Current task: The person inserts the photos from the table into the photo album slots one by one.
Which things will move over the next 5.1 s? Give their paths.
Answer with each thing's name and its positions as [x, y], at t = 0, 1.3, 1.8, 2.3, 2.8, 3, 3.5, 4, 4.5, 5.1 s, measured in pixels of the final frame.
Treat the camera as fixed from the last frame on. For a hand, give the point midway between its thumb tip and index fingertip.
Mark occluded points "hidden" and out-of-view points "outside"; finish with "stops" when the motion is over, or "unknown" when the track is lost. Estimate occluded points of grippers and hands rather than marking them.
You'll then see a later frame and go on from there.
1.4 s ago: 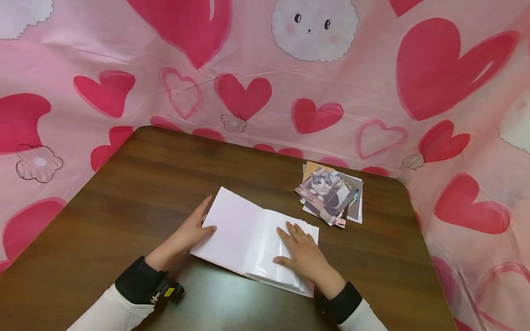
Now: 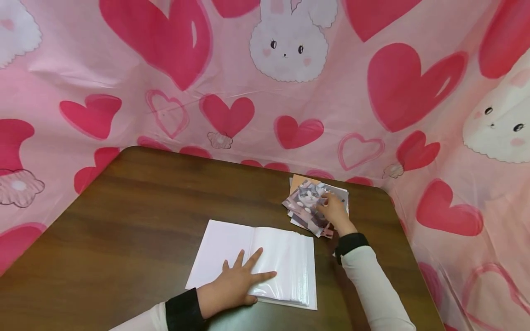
gray and white kitten photo: [311, 205] [312, 199] [290, 193] [285, 197] [284, 198] [282, 200] [270, 211] [275, 209] [273, 207] [270, 209]
left hand: [264, 292] [255, 286] [265, 279] [265, 279] [265, 278] stops
right hand: [314, 204] [321, 194] [296, 203] [293, 206] [292, 206] [290, 209] [277, 224] [284, 216] [280, 223] [280, 220]

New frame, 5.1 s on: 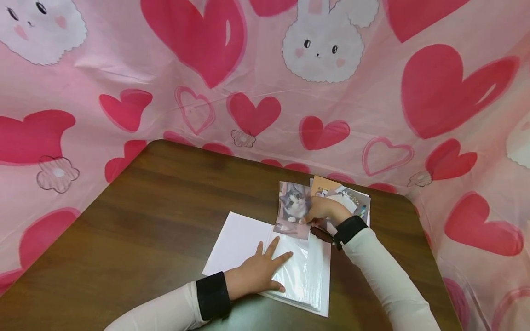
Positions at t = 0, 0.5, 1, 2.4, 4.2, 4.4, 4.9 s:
white photo album: [268, 261] [269, 262] [269, 261] [268, 263] [289, 263] stops
gray and white kitten photo: [293, 211] [294, 214] [288, 232] [284, 256] hidden hidden hidden
curled gray and white cat photo: [339, 208] [339, 208] [339, 208] [339, 208] [334, 212] [333, 212] [327, 211]
left hand: [285, 276] [284, 290] [284, 290] [292, 288] [248, 270] [250, 268] [262, 270]
right hand: [301, 222] [302, 191] [294, 207] [291, 229] [345, 208] [345, 211] [338, 203]

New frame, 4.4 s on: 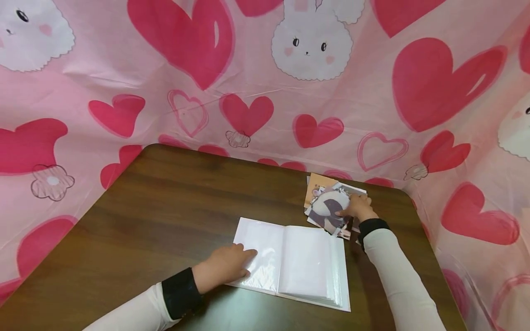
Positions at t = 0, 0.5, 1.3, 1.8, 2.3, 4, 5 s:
white photo album: [286, 262] [286, 263] [283, 261] [283, 262] [284, 263] [279, 262] [257, 258]
curled gray and white cat photo: [330, 209] [323, 208] [280, 190] [275, 201] [267, 217] [231, 247] [231, 247]
left hand: [247, 268] [260, 269] [259, 270] [259, 270] [260, 271] [267, 286] [282, 266]
right hand: [342, 208] [335, 200] [289, 200] [287, 208] [282, 217] [348, 205] [345, 198]

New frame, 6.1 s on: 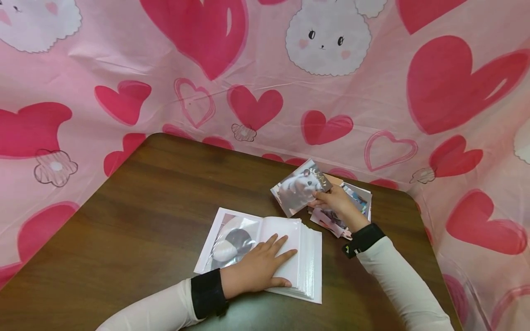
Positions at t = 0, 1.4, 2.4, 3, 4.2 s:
white photo album: [259, 255] [261, 256] [262, 256] [262, 256] [274, 257]
white cat with crown photo: [301, 188] [288, 211] [284, 225] [281, 235] [295, 254]
left hand: [291, 270] [288, 280] [283, 281] [278, 278] [296, 280]
right hand: [310, 192] [292, 198] [284, 204] [280, 208] [295, 226]

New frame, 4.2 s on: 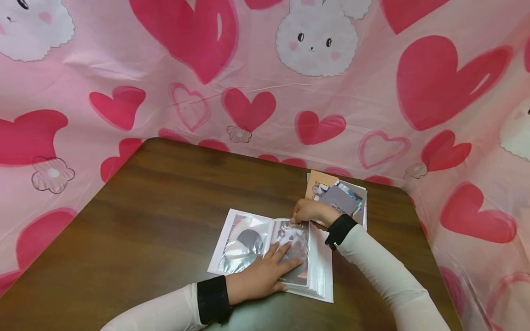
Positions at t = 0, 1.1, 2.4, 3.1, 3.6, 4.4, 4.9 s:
white photo album: [272, 255] [276, 254] [283, 253] stops
gray-toned cat photo: [338, 203] [332, 207] [311, 171] [272, 189] [270, 193] [264, 209] [256, 229]
left hand: [293, 276] [231, 244] [257, 261] [257, 262] [257, 263] [255, 269] [256, 274]
right hand: [291, 224] [340, 204] [316, 179] [287, 194] [285, 199] [277, 202] [267, 209]

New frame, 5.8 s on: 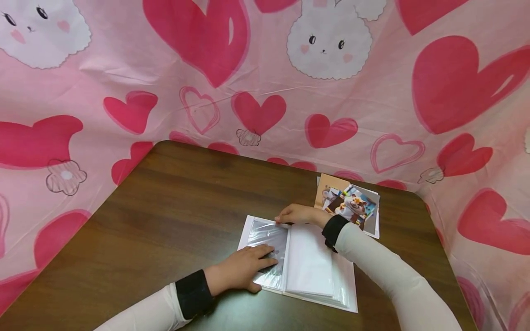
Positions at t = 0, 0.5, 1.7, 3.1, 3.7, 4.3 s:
white photo album: [291, 260] [293, 261] [269, 255] stops
gray-toned cat photo: [266, 249] [245, 241] stops
colorful calico cat photo: [353, 207] [348, 210] [349, 186] [315, 191] [311, 197] [303, 204]
left hand: [266, 277] [253, 266] [293, 270] stops
right hand: [276, 222] [363, 207] [353, 196] [316, 206] [314, 213] [309, 211]

